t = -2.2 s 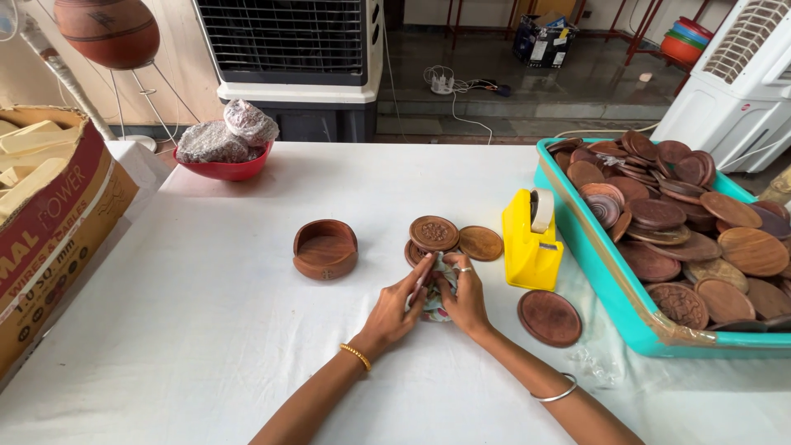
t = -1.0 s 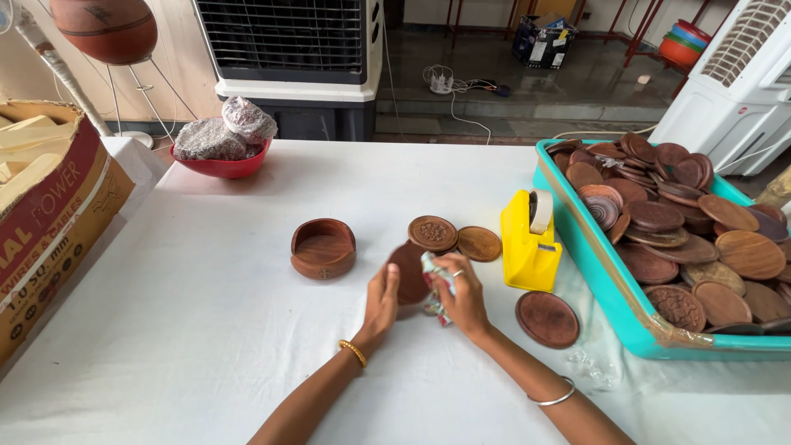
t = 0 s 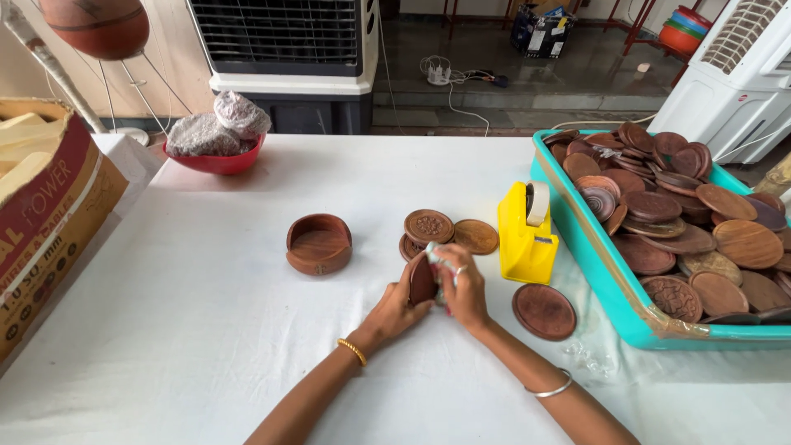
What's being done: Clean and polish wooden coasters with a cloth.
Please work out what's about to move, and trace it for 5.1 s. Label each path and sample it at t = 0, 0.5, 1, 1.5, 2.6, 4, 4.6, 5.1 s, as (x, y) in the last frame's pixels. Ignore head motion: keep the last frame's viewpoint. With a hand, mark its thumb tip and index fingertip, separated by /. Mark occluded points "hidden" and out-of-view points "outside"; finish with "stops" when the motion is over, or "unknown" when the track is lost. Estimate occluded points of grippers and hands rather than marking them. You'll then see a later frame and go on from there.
pale floral polishing cloth: (438, 268) (430, 269) (420, 273) (425, 277) (427, 268) (423, 272) (441, 269) (422, 270)
left hand: (431, 305)/(420, 255) (428, 312)/(421, 249) (421, 304)/(414, 270) (420, 305)/(417, 277) (420, 310)/(416, 292) (420, 309)/(418, 277) (419, 307)/(418, 269) (416, 304)/(411, 277)
right hand: (438, 270)/(435, 254) (435, 275)/(431, 261) (430, 278)/(426, 267) (429, 284)/(426, 268) (428, 280)/(424, 268) (427, 281)/(424, 270) (433, 272)/(436, 255) (423, 279)/(422, 263)

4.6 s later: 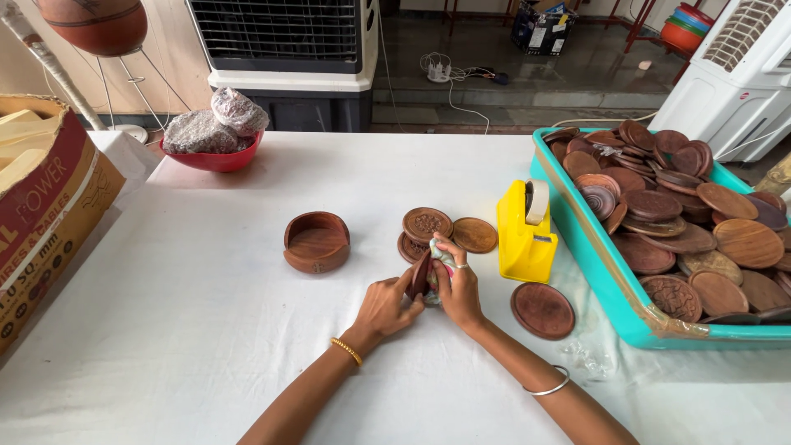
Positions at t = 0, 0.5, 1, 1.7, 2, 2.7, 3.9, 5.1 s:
dark round wooden coaster: (420, 276) (411, 280) (412, 266) (413, 263) (418, 258) (403, 251) (418, 278) (421, 281)
pale floral polishing cloth: (440, 263) (421, 264) (430, 256) (429, 251) (415, 264) (412, 270) (419, 271) (435, 264)
left hand: (417, 301)/(417, 263) (414, 298)/(410, 271) (416, 291)/(414, 265) (409, 276)/(412, 258) (397, 263)/(406, 254) (384, 255)/(396, 252) (414, 287)/(412, 271) (413, 290)/(414, 272)
right hand: (431, 266)/(434, 248) (421, 273)/(421, 257) (426, 268)/(420, 248) (430, 265)/(416, 245) (423, 273)/(413, 262) (422, 276)/(414, 263) (426, 278)/(425, 267) (431, 273)/(433, 264)

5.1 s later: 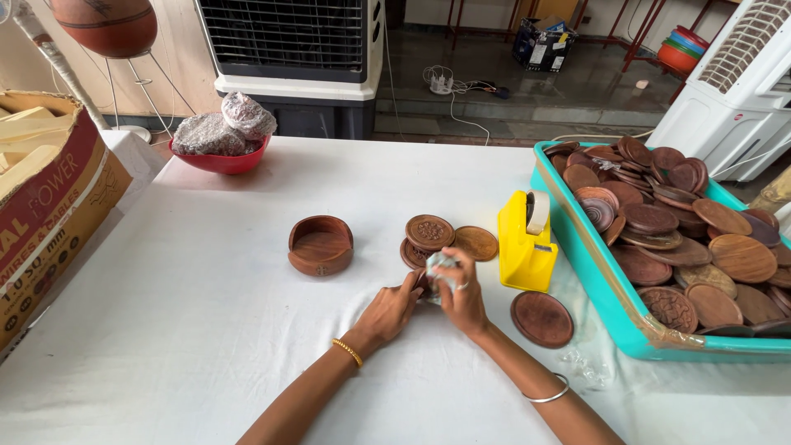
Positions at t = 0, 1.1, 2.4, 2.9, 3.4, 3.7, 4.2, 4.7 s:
dark round wooden coaster: (425, 284) (423, 265) (417, 284) (419, 283) (418, 283) (418, 284) (423, 264) (421, 279)
pale floral polishing cloth: (439, 268) (421, 280) (436, 268) (442, 273) (436, 268) (423, 270) (424, 277) (437, 269)
left hand: (417, 293)/(418, 275) (408, 272)/(411, 259) (401, 269)/(403, 272) (420, 301)/(418, 265) (420, 302)/(416, 278) (418, 299)/(416, 280) (408, 273)/(411, 266) (412, 276)/(417, 279)
right hand: (434, 277)/(437, 268) (423, 292)/(411, 284) (438, 276)/(430, 262) (436, 275)/(434, 259) (434, 278)/(431, 262) (426, 281)/(416, 266) (427, 283)/(423, 266) (436, 275)/(437, 258)

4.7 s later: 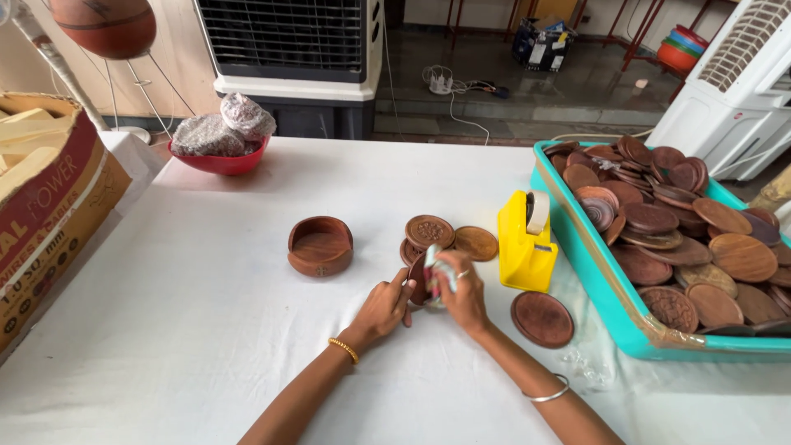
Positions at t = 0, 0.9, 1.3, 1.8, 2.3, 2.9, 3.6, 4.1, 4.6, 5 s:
dark round wooden coaster: (418, 279) (413, 265) (409, 262) (402, 255) (419, 287) (417, 283) (412, 289) (410, 283) (419, 282) (417, 287)
pale floral polishing cloth: (434, 269) (428, 269) (430, 266) (413, 278) (426, 271) (430, 272) (423, 276) (418, 281) (438, 275) (435, 278)
left hand: (409, 277)/(414, 280) (398, 266)/(406, 264) (392, 263)/(400, 259) (383, 259)/(394, 255) (415, 287)/(414, 281) (417, 292)/(414, 280) (413, 302)/(416, 274) (412, 303)/(412, 263) (421, 297)/(421, 266) (415, 304)/(422, 268)
right hand: (433, 276)/(434, 258) (426, 276)/(420, 264) (429, 274)/(422, 262) (422, 287)/(413, 276) (432, 277)/(429, 267) (434, 272)/(424, 254) (427, 277)/(417, 259) (422, 287)/(416, 273) (434, 274)/(430, 250) (431, 281)/(428, 247)

